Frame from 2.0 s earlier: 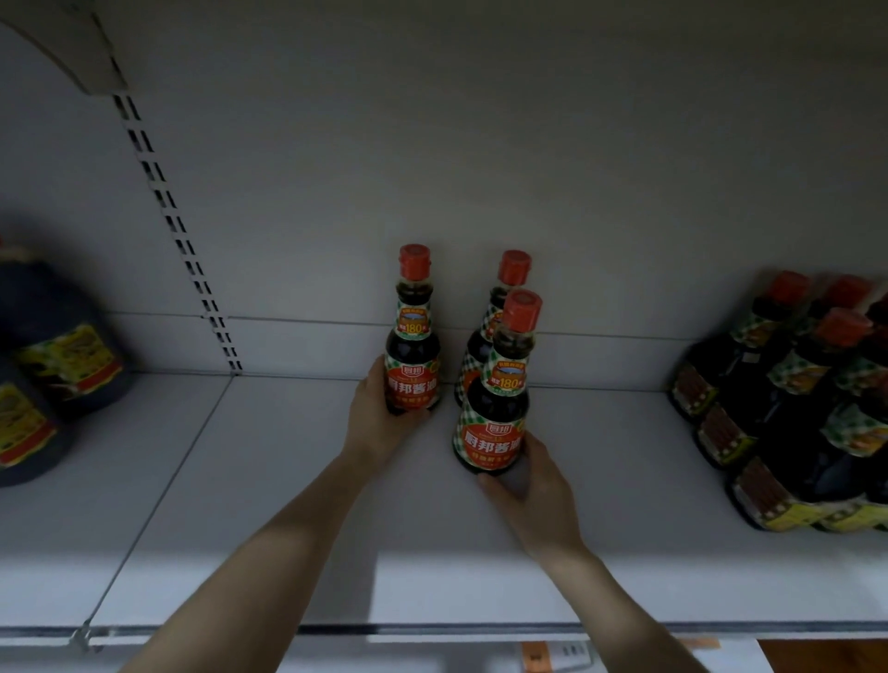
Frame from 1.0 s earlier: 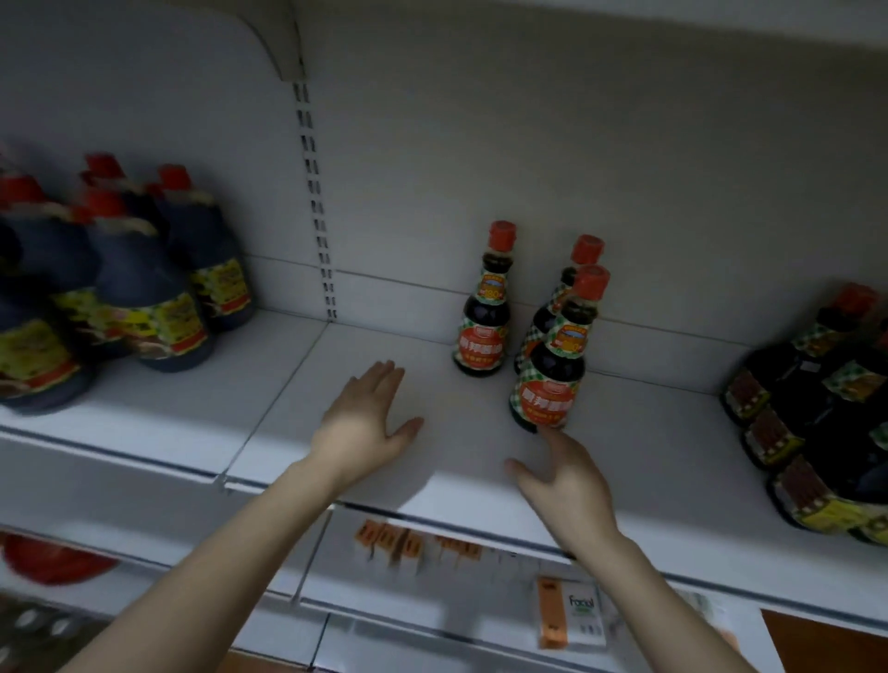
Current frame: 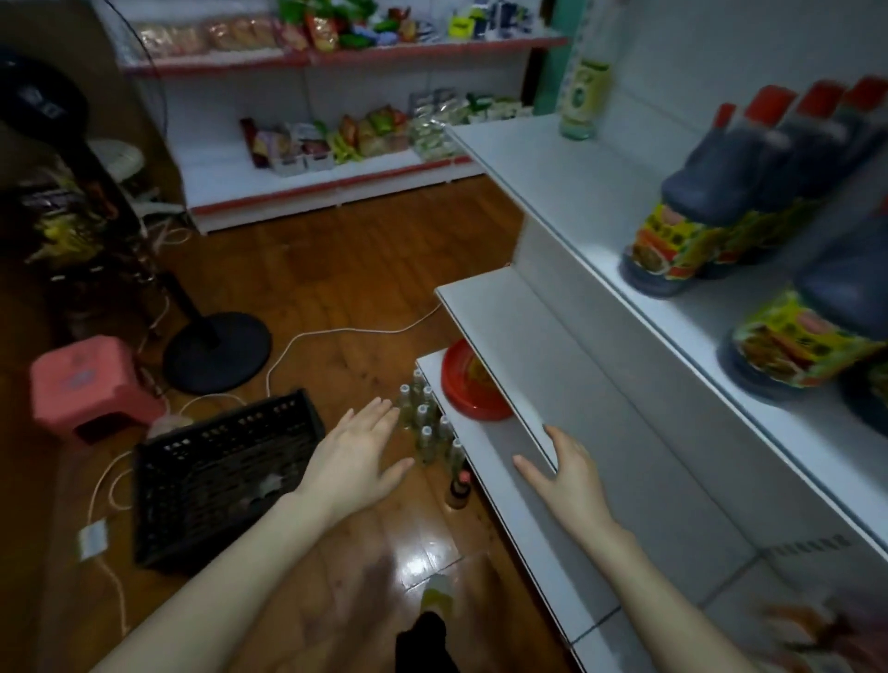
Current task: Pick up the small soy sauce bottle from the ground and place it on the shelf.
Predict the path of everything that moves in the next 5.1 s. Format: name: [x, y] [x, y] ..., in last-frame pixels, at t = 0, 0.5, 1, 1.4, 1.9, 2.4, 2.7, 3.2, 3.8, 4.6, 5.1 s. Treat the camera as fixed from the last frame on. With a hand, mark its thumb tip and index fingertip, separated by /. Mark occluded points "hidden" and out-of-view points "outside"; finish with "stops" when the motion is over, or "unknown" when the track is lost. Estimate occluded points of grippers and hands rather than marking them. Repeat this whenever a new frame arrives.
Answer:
small red-capped soy sauce bottle: [459, 488] [459, 488] [459, 488] [459, 488] [463, 486] [455, 494] [455, 492] [491, 456] [791, 599] hidden outside
left hand: [419, 450]/[403, 390] [411, 399]/[402, 362] unknown
right hand: [513, 457]/[542, 423] [475, 402]/[494, 387] [457, 481]/[490, 472] [449, 519]/[474, 509] [450, 491]/[467, 480] [444, 497]/[458, 486] [441, 495]/[458, 485] [469, 460]/[497, 444] [725, 575]/[805, 576] unknown

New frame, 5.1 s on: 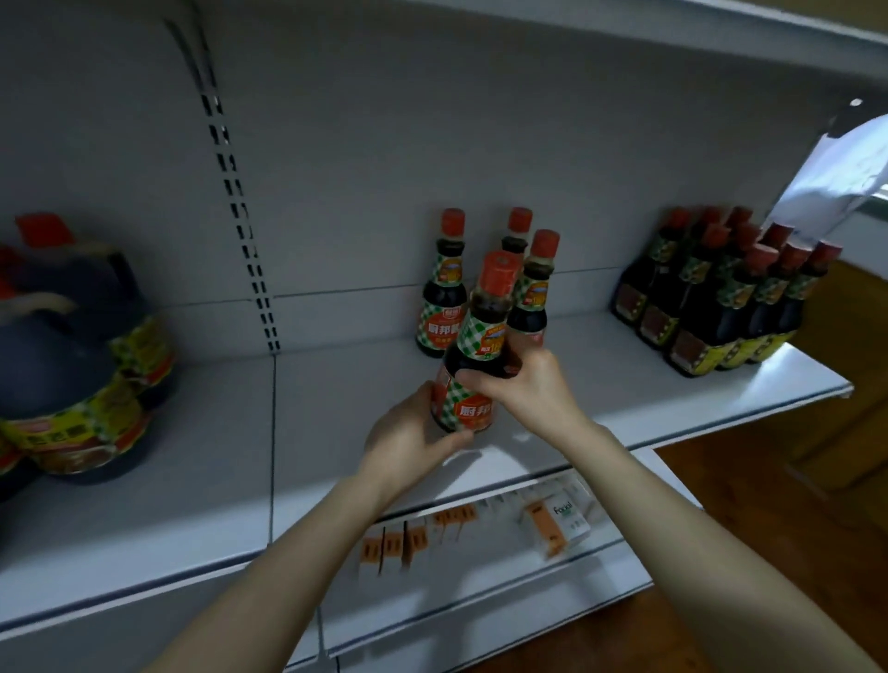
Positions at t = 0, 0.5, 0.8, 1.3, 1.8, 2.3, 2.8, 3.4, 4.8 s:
small red-capped soy sauce bottle: [476, 352] [473, 345] [472, 343] [460, 323] [460, 323] [458, 323] [459, 325] hidden hidden
left hand: [475, 429]/[445, 379] [462, 458]/[416, 411] [464, 457]/[415, 410] [473, 459]/[414, 411] [468, 459]/[415, 409] [468, 460]/[414, 410] [451, 464]/[397, 454] outside outside
right hand: [458, 371]/[471, 339] [455, 357]/[464, 327] [455, 412]/[469, 378] [445, 384]/[468, 367] [445, 385]/[469, 365] [438, 385]/[466, 371] [471, 403]/[475, 375] outside/[42, 636] outside

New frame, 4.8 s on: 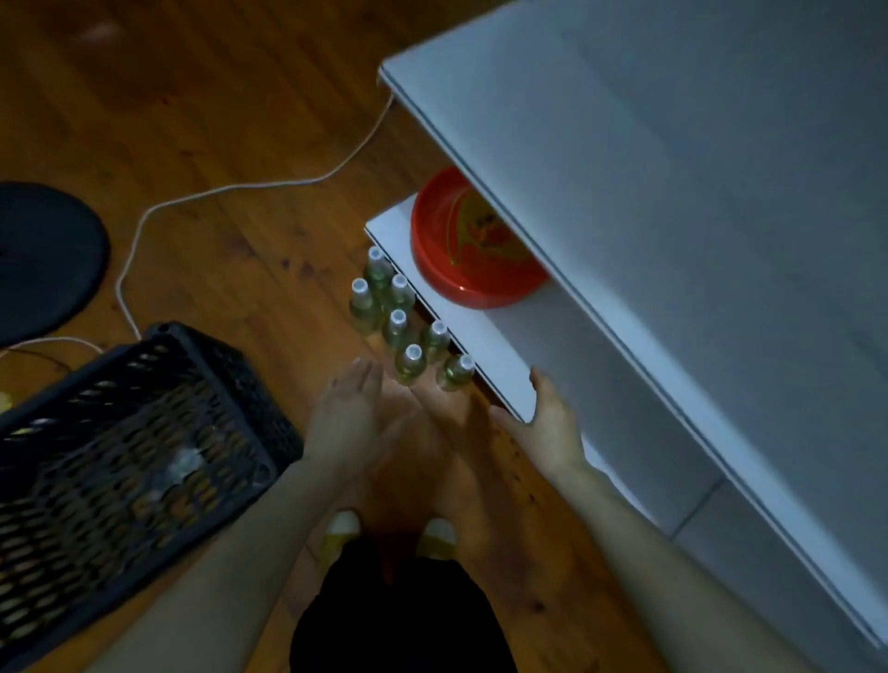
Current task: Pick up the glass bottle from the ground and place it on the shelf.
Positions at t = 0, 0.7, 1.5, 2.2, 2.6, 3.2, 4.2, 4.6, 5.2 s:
clear glass bottle with yellow label: [409, 364] [410, 361] [403, 360] [348, 313] hidden hidden hidden hidden hidden
clear glass bottle with yellow label: [457, 372] [460, 370] [464, 372] [489, 351] hidden hidden hidden hidden hidden
left hand: [412, 406]/[378, 352] [418, 388]/[395, 350] [419, 388]/[398, 360] [386, 390]/[345, 317] unknown
right hand: [491, 404]/[534, 362] [441, 393]/[464, 369] [436, 389]/[462, 373] [425, 398]/[485, 350] unknown

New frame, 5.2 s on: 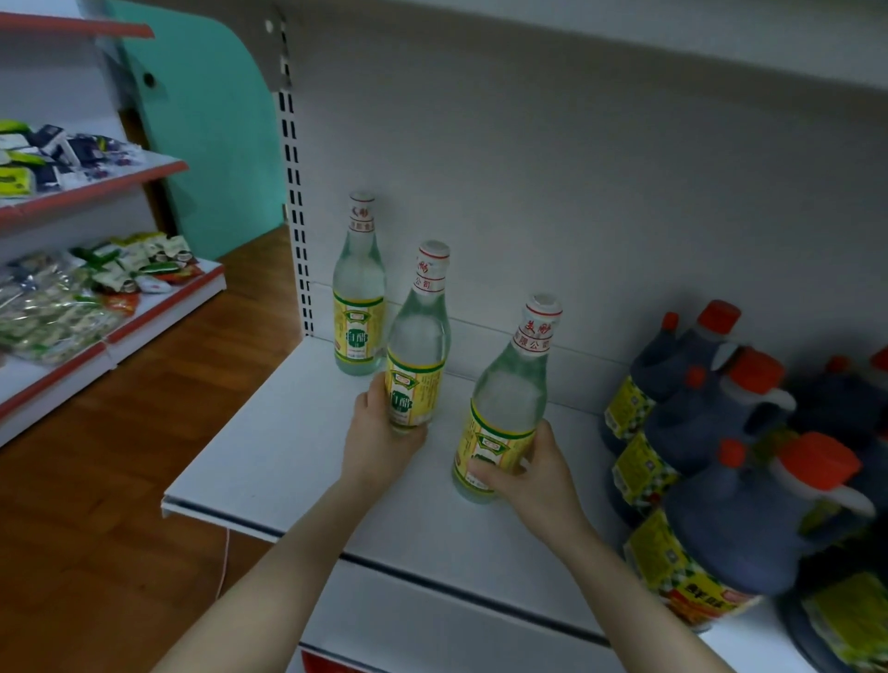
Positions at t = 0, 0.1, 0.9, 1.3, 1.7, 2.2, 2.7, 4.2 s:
clear glass bottle with yellow label: [416, 347] [418, 341] [405, 305] stops
clear glass bottle with yellow label: [505, 407] [505, 406] [503, 406] [501, 408] [503, 398] [478, 336] [471, 319] [450, 309]
left hand: [429, 423]/[395, 376] [430, 416]/[395, 373] [419, 371]/[381, 360] [420, 368]/[385, 358] [420, 395]/[377, 365] [402, 472]/[375, 422] [401, 472]/[374, 420] [405, 468]/[365, 431]
right hand: [467, 470]/[501, 426] [467, 467]/[500, 422] [469, 465]/[497, 416] [464, 466]/[497, 416] [464, 460]/[494, 416] [446, 390]/[477, 364] [437, 389]/[463, 365] [455, 441]/[481, 400]

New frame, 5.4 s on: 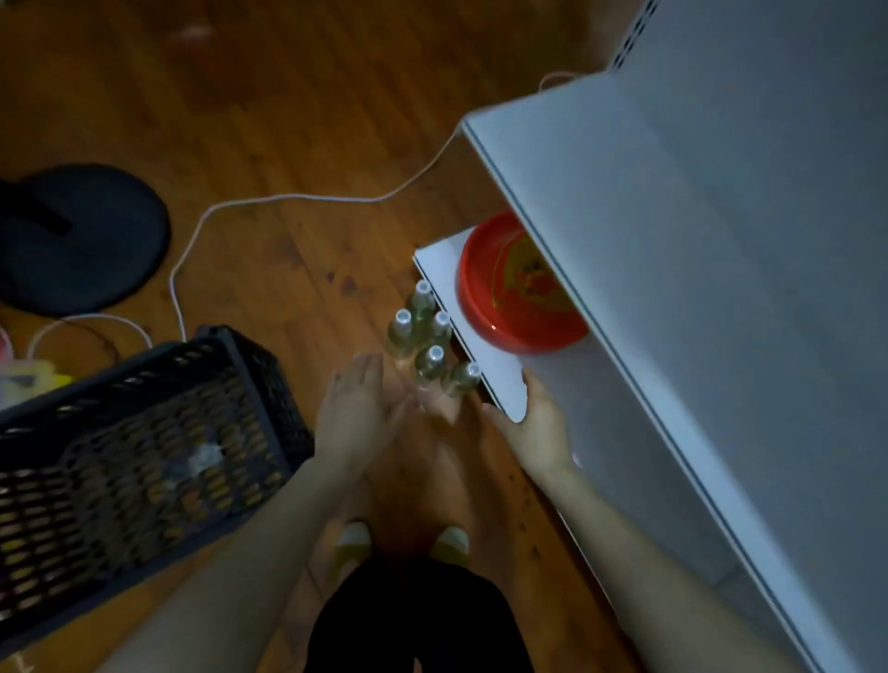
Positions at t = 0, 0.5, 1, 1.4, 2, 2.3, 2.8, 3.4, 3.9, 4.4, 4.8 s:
clear glass bottle with yellow label: [430, 365] [430, 365] [431, 358] [415, 367] [364, 337] hidden hidden hidden hidden hidden hidden
clear glass bottle with yellow label: [463, 377] [463, 377] [463, 376] [464, 378] [492, 366] [678, 80] hidden hidden hidden hidden hidden
left hand: [410, 391]/[373, 344] [427, 396]/[397, 360] [437, 382]/[417, 350] [431, 392]/[408, 361] [408, 400]/[356, 325] [351, 254]/outside unknown
right hand: [476, 404]/[517, 368] [449, 400]/[479, 372] [445, 388]/[476, 364] [446, 393]/[473, 365] [447, 399]/[512, 331] [465, 223]/outside unknown

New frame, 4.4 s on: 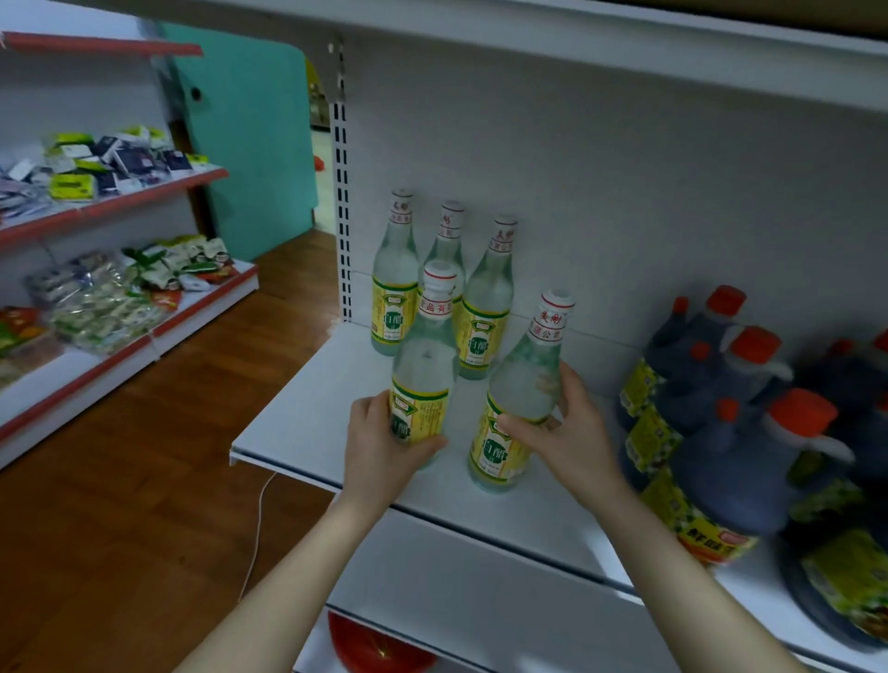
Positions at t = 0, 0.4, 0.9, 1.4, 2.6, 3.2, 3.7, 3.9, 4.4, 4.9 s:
clear glass bottle with yellow label: [423, 369] [404, 343] [375, 300] stops
clear glass bottle with yellow label: [519, 395] [502, 379] [492, 367] [491, 365] [458, 335] [439, 320] [433, 315] stops
left hand: [445, 444]/[411, 406] [420, 420]/[391, 378] [393, 369]/[362, 331] [399, 362]/[369, 325] [386, 421]/[362, 393] [389, 421]/[362, 391] [386, 422]/[362, 392] [385, 422]/[361, 392] [388, 422]/[361, 391] [381, 424]/[347, 408]
right hand: [498, 422]/[530, 356] [483, 407]/[515, 345] [477, 398]/[505, 338] [477, 399]/[502, 339] [448, 363]/[470, 313] [422, 386]/[443, 358] [418, 381]/[434, 354] [415, 379]/[432, 355] [415, 380]/[434, 353] [459, 425]/[475, 387]

